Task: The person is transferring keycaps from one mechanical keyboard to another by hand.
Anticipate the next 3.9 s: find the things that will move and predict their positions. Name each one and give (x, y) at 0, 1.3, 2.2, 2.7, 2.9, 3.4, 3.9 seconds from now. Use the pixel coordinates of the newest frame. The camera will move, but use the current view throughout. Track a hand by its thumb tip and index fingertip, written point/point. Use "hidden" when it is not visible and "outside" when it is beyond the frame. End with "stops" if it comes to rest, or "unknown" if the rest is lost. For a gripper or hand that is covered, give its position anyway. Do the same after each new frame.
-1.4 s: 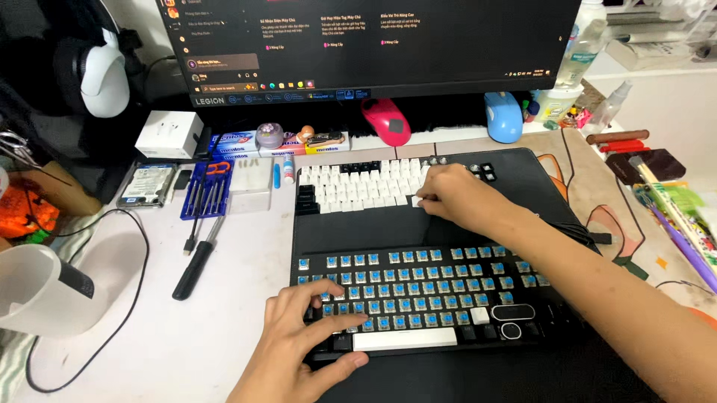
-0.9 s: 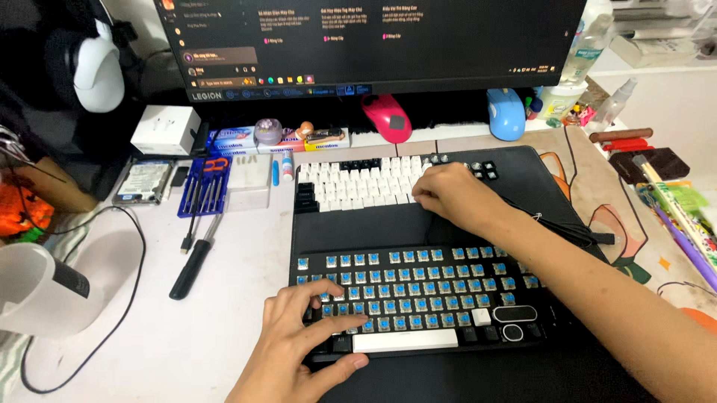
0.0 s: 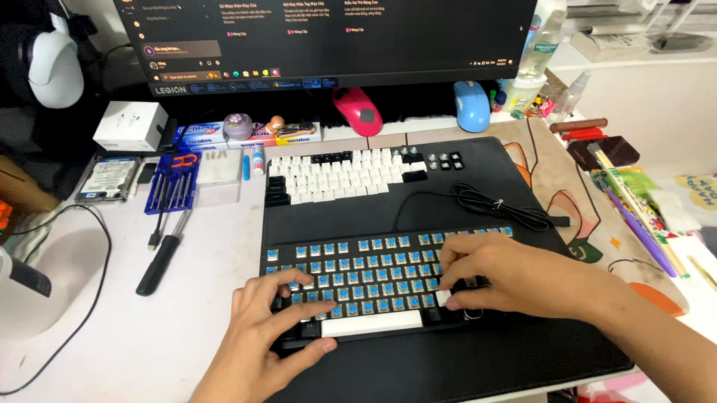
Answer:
white keycap: (444, 298) (393, 187) stops
right hand: (448, 306)/(448, 302) (396, 190)/(395, 187) (474, 308)/(467, 295) (474, 307)/(470, 296) (475, 306)/(476, 297) (475, 305)/(469, 291) (481, 310)/(468, 294)

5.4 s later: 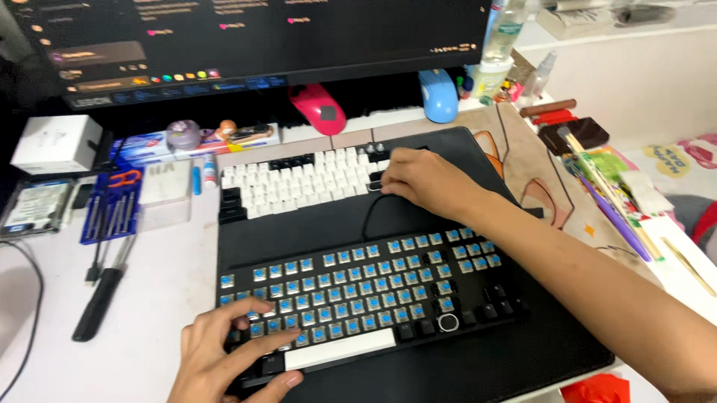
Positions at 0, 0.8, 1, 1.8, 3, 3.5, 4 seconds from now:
left hand: (295, 367)/(298, 335) (297, 379)/(293, 337) stops
right hand: (384, 187)/(385, 189) (496, 322)/(477, 296) (488, 337)/(476, 300) (475, 337)/(465, 302) (464, 361)/(462, 297) (461, 366)/(458, 301) (469, 361)/(473, 292)

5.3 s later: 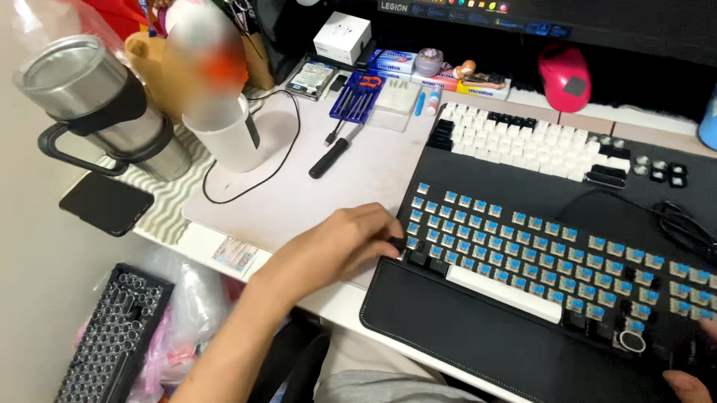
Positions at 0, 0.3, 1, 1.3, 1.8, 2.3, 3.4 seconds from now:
small black keycap: (397, 243) (398, 227) (504, 276) (493, 174) (455, 157) (424, 143) (424, 143)
left hand: (398, 254)/(394, 243) (397, 245)/(396, 221) (487, 294)/(481, 277) (408, 227)/(411, 225) (383, 250)/(391, 237) (388, 257)/(403, 230) (391, 260)/(400, 226)

